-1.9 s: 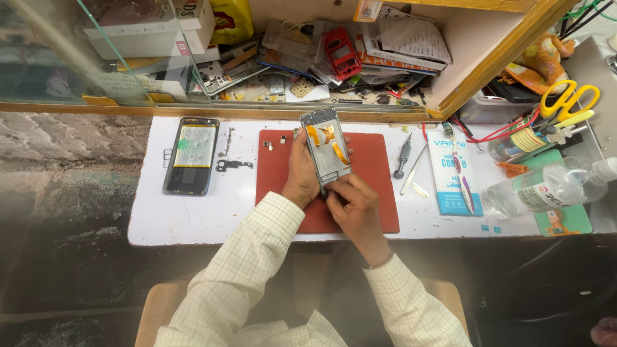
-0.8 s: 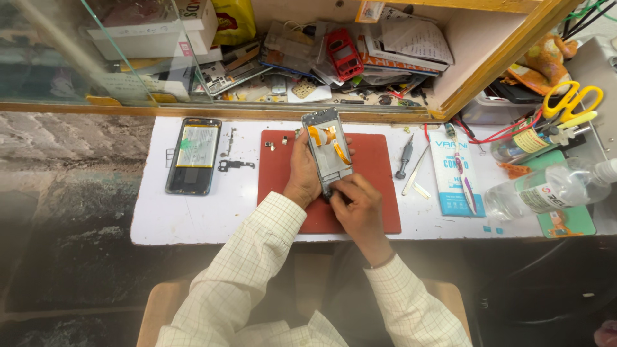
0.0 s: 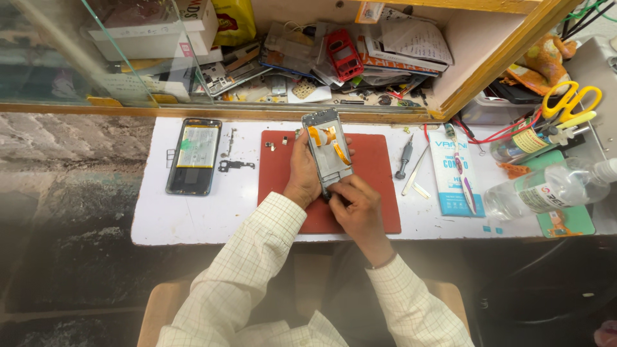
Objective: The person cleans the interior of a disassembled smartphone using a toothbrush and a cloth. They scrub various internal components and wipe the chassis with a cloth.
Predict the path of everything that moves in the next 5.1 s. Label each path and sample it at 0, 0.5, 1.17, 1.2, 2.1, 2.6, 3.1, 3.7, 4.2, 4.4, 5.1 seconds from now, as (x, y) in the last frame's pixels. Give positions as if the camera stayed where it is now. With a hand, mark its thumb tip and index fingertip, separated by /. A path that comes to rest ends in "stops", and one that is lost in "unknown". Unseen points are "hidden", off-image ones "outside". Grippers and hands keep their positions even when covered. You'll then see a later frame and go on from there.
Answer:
gray smartphone chassis with orange flex cables: (327, 151) (327, 151) (326, 152) (327, 152) (326, 152) (326, 153) (326, 153) (351, 179) (351, 172) stops
left hand: (302, 131)/(336, 129) (301, 131)/(336, 129) (301, 131)/(336, 129) (301, 131)/(335, 129) (300, 131)/(337, 129) (300, 131)/(335, 129) (301, 129)/(336, 128) (362, 132)/(371, 167) (319, 169)/(327, 160) (316, 174)/(320, 162) (316, 179)/(323, 163)
right hand: (333, 194)/(330, 187) (332, 194)/(328, 187) (337, 191)/(334, 185) (335, 191)/(332, 186) (343, 187)/(341, 181) (341, 186)/(339, 181) (346, 184)/(343, 177) (377, 159)/(374, 156) (381, 161)/(380, 157) (391, 163)/(391, 159) (327, 176)/(328, 169)

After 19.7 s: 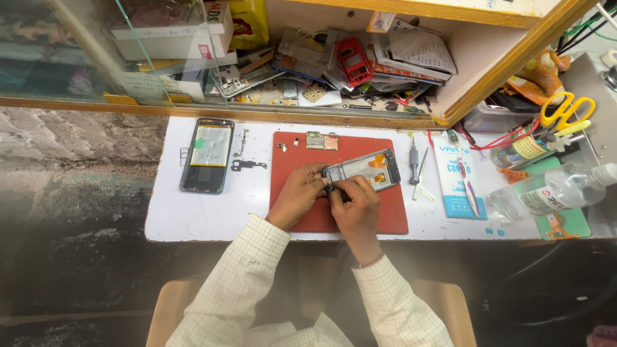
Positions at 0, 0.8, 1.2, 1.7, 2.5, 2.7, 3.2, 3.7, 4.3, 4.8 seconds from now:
gray smartphone chassis with orange flex cables: (361, 173) (358, 172) (359, 173) (359, 173) (355, 175) (347, 172) (351, 162) (342, 171) stops
left hand: (326, 182)/(337, 171) (325, 179)/(335, 169) (326, 181)/(336, 170) (325, 180)/(335, 169) (322, 167)/(331, 160) (317, 149)/(328, 143) (325, 120)/(347, 122) (295, 107)/(347, 125) (294, 118)/(347, 129) (295, 119)/(345, 130)
right hand: (334, 187)/(335, 183) (339, 186)/(339, 181) (335, 190)/(335, 186) (339, 188)/(337, 183) (361, 186)/(362, 180) (374, 183)/(375, 177) (365, 151)/(364, 145) (354, 144)/(353, 138) (349, 145)/(347, 139) (349, 146)/(349, 140)

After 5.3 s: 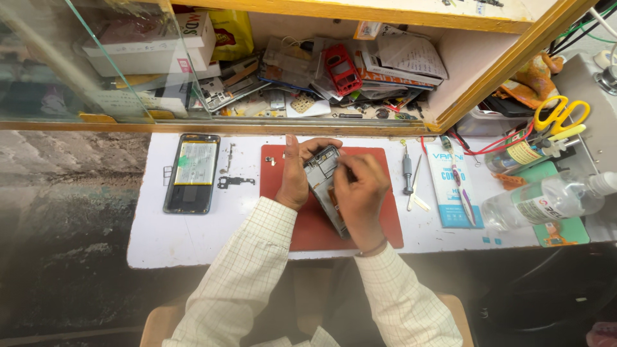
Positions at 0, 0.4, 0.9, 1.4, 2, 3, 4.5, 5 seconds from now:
gray smartphone chassis with orange flex cables: (334, 191) (333, 191) (334, 191) (333, 191) (334, 192) (334, 193) (345, 193) (345, 194)
left hand: (286, 137)/(338, 147) (286, 138)/(338, 146) (287, 138)/(337, 147) (288, 138)/(337, 147) (289, 138)/(337, 148) (288, 138)/(337, 148) (315, 199)/(322, 178) (310, 200)/(322, 183)
right hand: (341, 164)/(340, 159) (333, 169)/(331, 163) (341, 168)/(339, 163) (342, 170)/(341, 163) (338, 169)/(336, 164) (336, 170)/(335, 166) (323, 201)/(323, 197) (315, 202)/(315, 195)

